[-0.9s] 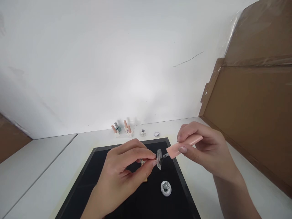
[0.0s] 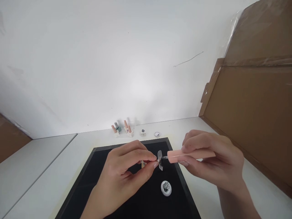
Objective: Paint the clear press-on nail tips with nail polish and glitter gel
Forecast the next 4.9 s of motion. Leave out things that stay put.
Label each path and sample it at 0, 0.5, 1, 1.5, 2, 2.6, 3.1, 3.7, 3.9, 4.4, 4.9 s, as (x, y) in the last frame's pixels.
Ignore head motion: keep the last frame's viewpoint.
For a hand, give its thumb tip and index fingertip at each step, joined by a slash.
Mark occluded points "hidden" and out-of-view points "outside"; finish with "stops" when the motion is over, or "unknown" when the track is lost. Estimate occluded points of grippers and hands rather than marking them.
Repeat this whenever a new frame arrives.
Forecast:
pink-handled nail polish brush: (188, 155) (188, 153) (194, 153) (189, 159) (188, 154) (190, 161) (189, 149) (186, 155) (185, 151) (189, 158) (185, 150)
clear nail tip on metal stand: (160, 161) (160, 162) (157, 162) (160, 162) (162, 165) (162, 162) (164, 167) (166, 163) (165, 165) (164, 159) (164, 160)
left hand: (152, 160)/(159, 163) (152, 162)/(159, 166) (148, 160)/(156, 166) (151, 160)/(160, 163) (153, 162)/(160, 167) (153, 160)/(160, 166) (156, 164)/(161, 170) (158, 160)/(163, 167) (157, 160)/(163, 168) (156, 157)/(162, 162) (155, 158)/(160, 164)
right hand: (175, 151)/(191, 163) (175, 152)/(185, 160) (183, 150)/(190, 155) (176, 157)/(190, 167) (175, 152)/(185, 160) (177, 156)/(192, 171) (179, 145)/(190, 155) (172, 151)/(187, 161) (173, 147)/(186, 156) (176, 152)/(192, 165) (175, 146)/(186, 157)

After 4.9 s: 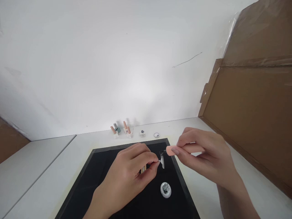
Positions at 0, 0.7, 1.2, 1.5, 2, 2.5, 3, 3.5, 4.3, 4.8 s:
pink-handled nail polish brush: (183, 150) (188, 154) (189, 151) (185, 146) (189, 153) (184, 147) (189, 151) (196, 131) (245, 134) (223, 134)
clear nail tip on metal stand: (162, 161) (163, 161) (164, 166) (163, 167) (152, 147) (156, 150) (153, 149) (146, 152) (150, 185) (147, 184)
left hand: (153, 159)/(159, 165) (154, 159)/(160, 165) (154, 162)/(161, 168) (154, 163)/(161, 171) (152, 148)/(152, 152) (156, 153)/(157, 155) (155, 152)/(154, 155) (145, 155)/(144, 161) (153, 186)/(152, 187) (150, 182)/(150, 184)
right hand: (173, 146)/(184, 157) (178, 150)/(190, 161) (178, 147)/(191, 158) (176, 143)/(187, 153) (177, 150)/(189, 156) (174, 144)/(184, 150) (178, 147)/(188, 153) (190, 123)/(195, 131) (234, 126)/(247, 137) (214, 125)/(224, 137)

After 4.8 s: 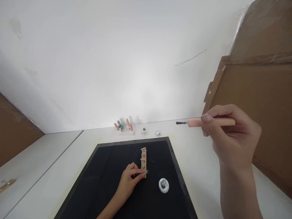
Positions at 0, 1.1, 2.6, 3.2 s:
pink-handled nail polish brush: (206, 122) (171, 133) (185, 125) (182, 121)
clear nail tip on metal stand: (145, 173) (136, 175) (137, 180) (137, 180)
left hand: (147, 171)/(148, 174) (136, 175)/(139, 177) (139, 173)/(137, 173) (139, 172)/(139, 174)
right hand: (200, 115)/(207, 124) (168, 126)/(170, 134) (180, 117)/(186, 127) (177, 114)/(183, 123)

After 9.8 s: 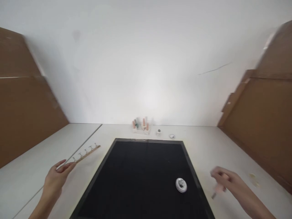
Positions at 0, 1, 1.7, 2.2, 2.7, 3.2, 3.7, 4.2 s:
pink-handled nail polish brush: (220, 186) (201, 163) (202, 172) (196, 177) (197, 176) (200, 172) stops
wooden nail tip holder strip: (83, 156) (176, 167) stops
left hand: (77, 158)/(71, 160) (162, 168)/(163, 163) (182, 191)/(181, 169) (184, 194)/(182, 171) (182, 193)/(182, 173) (181, 187)/(183, 183) (179, 183)/(180, 187) (179, 185)/(180, 187)
right hand: (209, 167)/(215, 180) (199, 151)/(200, 161) (197, 159)/(198, 171) (191, 168)/(193, 177) (193, 166)/(195, 175) (196, 161)/(200, 171) (194, 160)/(198, 172) (192, 159)/(196, 171)

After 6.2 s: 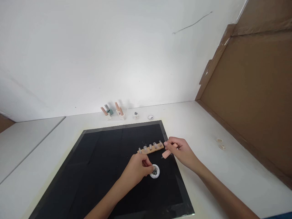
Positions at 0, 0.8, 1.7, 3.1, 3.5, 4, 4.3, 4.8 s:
white round nail polish bottle: (155, 171) (153, 175) (153, 175) (158, 176) (158, 178) (159, 182) (162, 185) (166, 182)
left hand: (153, 168)/(151, 171) (150, 170)/(153, 173) (148, 172)/(149, 174) (155, 175)/(159, 170) (156, 177)/(158, 173) (157, 181)/(160, 176) (159, 185)/(162, 181) (161, 178)/(166, 179)

